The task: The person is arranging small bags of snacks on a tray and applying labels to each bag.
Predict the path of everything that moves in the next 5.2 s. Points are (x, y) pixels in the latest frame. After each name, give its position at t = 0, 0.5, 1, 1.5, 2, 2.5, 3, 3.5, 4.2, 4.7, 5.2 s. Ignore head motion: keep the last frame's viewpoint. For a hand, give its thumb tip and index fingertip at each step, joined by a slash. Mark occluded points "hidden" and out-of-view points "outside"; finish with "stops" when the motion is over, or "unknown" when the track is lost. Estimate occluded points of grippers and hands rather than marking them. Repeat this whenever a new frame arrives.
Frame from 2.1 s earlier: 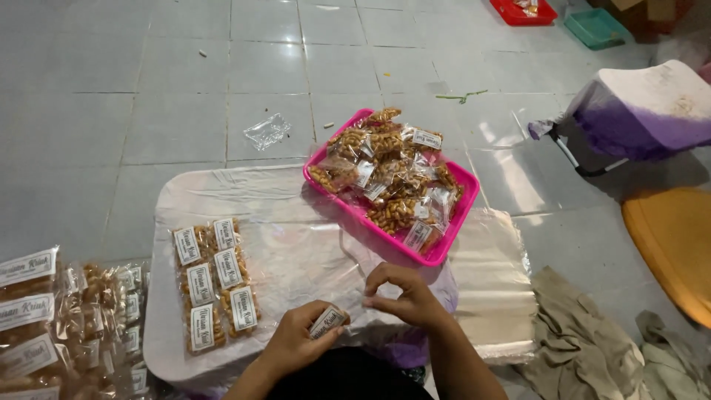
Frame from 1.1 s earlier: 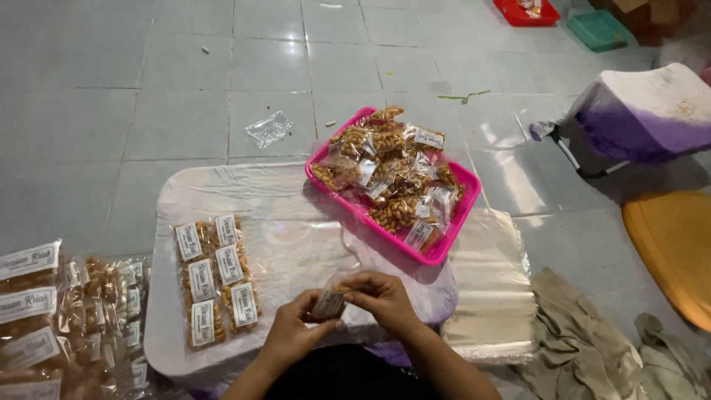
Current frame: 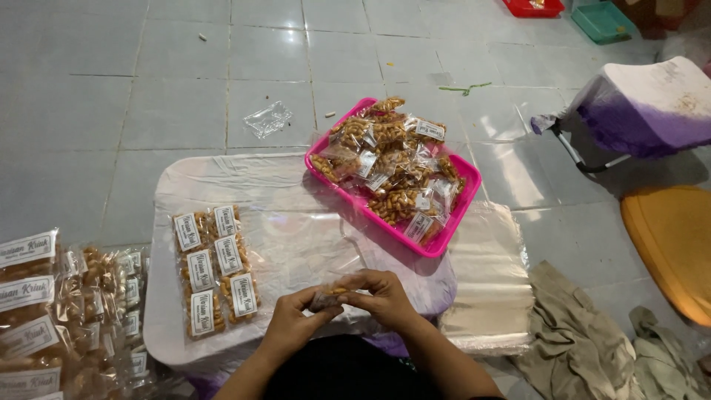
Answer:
small labeled snack bag: (327, 300) (327, 303) (329, 300) (333, 298) (334, 289) (352, 278) (349, 271) (347, 274) (338, 275) stops
left hand: (338, 314)/(338, 302) (337, 316)/(341, 307) (341, 315)/(342, 303) (338, 310)/(340, 292) (345, 288)/(344, 282) (361, 280)/(358, 272) (360, 274)/(355, 267) (347, 266)/(348, 260) (334, 258)/(327, 254) (336, 257)/(330, 256) (341, 289)/(318, 252)
right hand: (344, 301)/(340, 286) (343, 300)/(340, 288) (342, 301)/(338, 287) (343, 293)/(340, 280) (356, 266)/(336, 277) (378, 255)/(358, 238) (357, 264)/(342, 242) (353, 267)/(346, 247) (356, 274)/(341, 270) (330, 280)/(329, 286) (344, 279)/(339, 280)

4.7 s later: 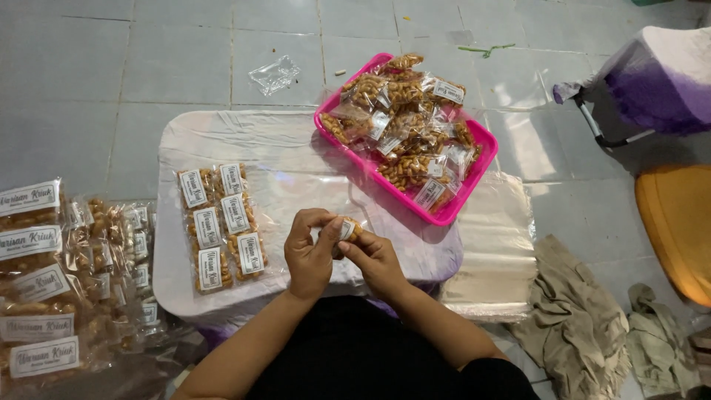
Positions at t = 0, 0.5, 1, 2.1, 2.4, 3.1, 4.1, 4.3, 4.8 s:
small labeled snack bag: (345, 233) (348, 236) (336, 260) (443, 208) (443, 212) (438, 214) (384, 205) (378, 205) (336, 200)
large clear plastic bag holding snack packets: (271, 224) (271, 224) (271, 224) (271, 224) (271, 224) (273, 220) (273, 217) (265, 215) (242, 210)
left hand: (344, 220)/(338, 219) (347, 253)/(324, 215) (332, 271)/(314, 234) (336, 222)/(343, 212) (374, 222)/(391, 214) (373, 218)/(378, 215) (365, 214)/(366, 216) (370, 219)/(372, 223) (366, 213)/(362, 229)
right hand: (337, 243)/(336, 250) (351, 244)/(345, 245) (346, 264)/(349, 225) (445, 215)/(470, 192) (445, 220)/(469, 199) (441, 221)/(460, 199) (384, 211)/(399, 193) (379, 208)/(387, 191) (351, 196)/(342, 186)

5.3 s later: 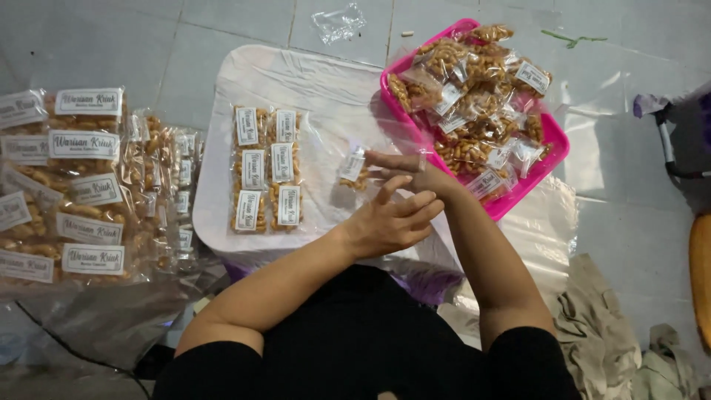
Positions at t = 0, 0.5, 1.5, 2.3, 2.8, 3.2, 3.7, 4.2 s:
small labeled snack bag: (354, 167) (326, 142) (326, 138) (330, 141) (447, 193) (418, 208) (402, 223) (410, 242)
left hand: (430, 211)/(417, 222) (446, 219)/(437, 228) (311, 160)/(286, 124) (314, 180)/(281, 135) (308, 180)/(277, 136) (417, 247)/(419, 182) (402, 238)/(404, 214) (407, 257)/(414, 237)
right hand: (385, 171)/(370, 152) (348, 165)/(332, 138) (349, 153)/(334, 125) (351, 154)/(339, 126) (462, 208)/(456, 188) (435, 262)/(439, 214) (443, 273)/(417, 245) (426, 257)/(439, 230)

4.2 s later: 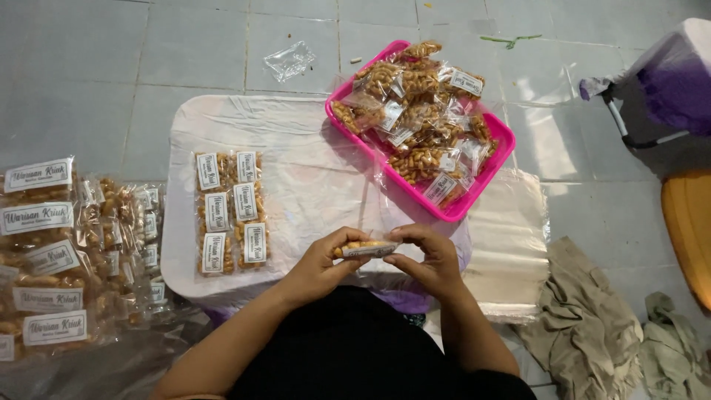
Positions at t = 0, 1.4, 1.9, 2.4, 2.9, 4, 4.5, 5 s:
small labeled snack bag: (367, 249) (358, 261) (408, 237) (414, 178) (333, 185) (268, 161) stops
left hand: (365, 264)/(368, 243) (358, 274)/(359, 249) (342, 247)/(332, 217) (258, 199)/(242, 180) (259, 205)/(239, 174) (275, 192)/(252, 155) (280, 189)/(265, 155) (281, 195)/(273, 161)
right hand: (386, 261)/(393, 233) (370, 269)/(365, 252) (408, 245)/(410, 234) (420, 178)/(419, 171) (357, 189)/(343, 176) (289, 179)/(265, 153) (295, 181)/(273, 164) (290, 194)/(271, 170)

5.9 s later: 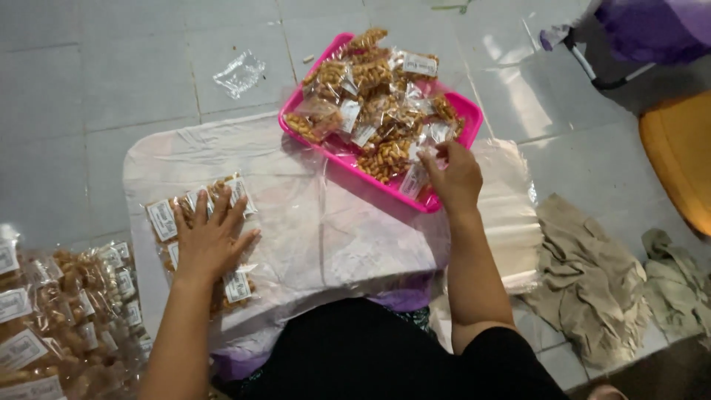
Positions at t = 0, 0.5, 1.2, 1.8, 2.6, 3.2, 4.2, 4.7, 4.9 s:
small labeled snack bag: (387, 159) (387, 159) (387, 159) (384, 162) (334, 243) (318, 238) (322, 240) (325, 234) (332, 237)
left hand: (257, 230)/(245, 201) (263, 218)/(248, 194) (274, 230)/(258, 200) (277, 233)/(261, 205) (356, 269)/(347, 228) (338, 252)/(321, 218) (315, 255)/(305, 203) (336, 254)/(315, 223) (338, 258)/(319, 236)
right hand: (418, 156)/(437, 151) (418, 156)/(428, 141) (397, 159)/(410, 155) (393, 165)/(388, 149) (355, 229)/(349, 230) (349, 208)/(351, 179) (333, 234)/(344, 175) (330, 251)/(337, 189) (337, 252)/(343, 190)

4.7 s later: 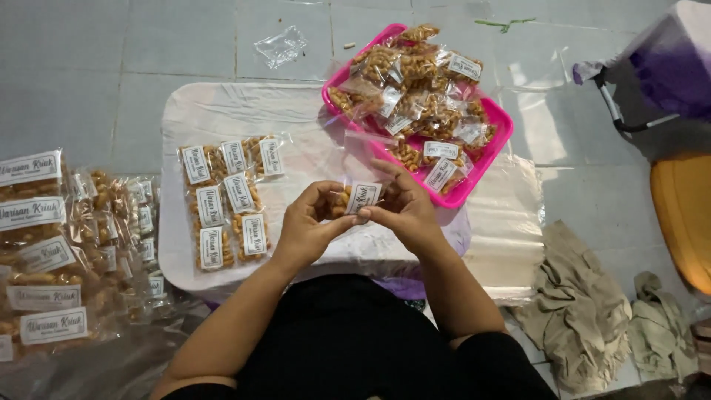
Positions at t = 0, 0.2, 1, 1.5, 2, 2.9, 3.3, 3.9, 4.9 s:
small labeled snack bag: (357, 199) (362, 202) (345, 192) (351, 212) (344, 226) (335, 229) (355, 232) (351, 218) (365, 166)
left hand: (360, 222)/(344, 189) (361, 226)/(347, 202) (347, 204)/(346, 178) (356, 205)/(358, 205) (345, 200)/(351, 215) (329, 205)/(338, 208) (323, 212)/(347, 208) (349, 231)/(340, 213) (276, 200)/(255, 174)
right hand: (357, 217)/(373, 159) (363, 219)/(378, 162) (372, 199)/(390, 163) (366, 195)/(366, 159) (361, 192)/(353, 174) (348, 261)/(338, 233) (364, 242)/(363, 228) (359, 209)/(361, 207) (376, 166)/(378, 155)

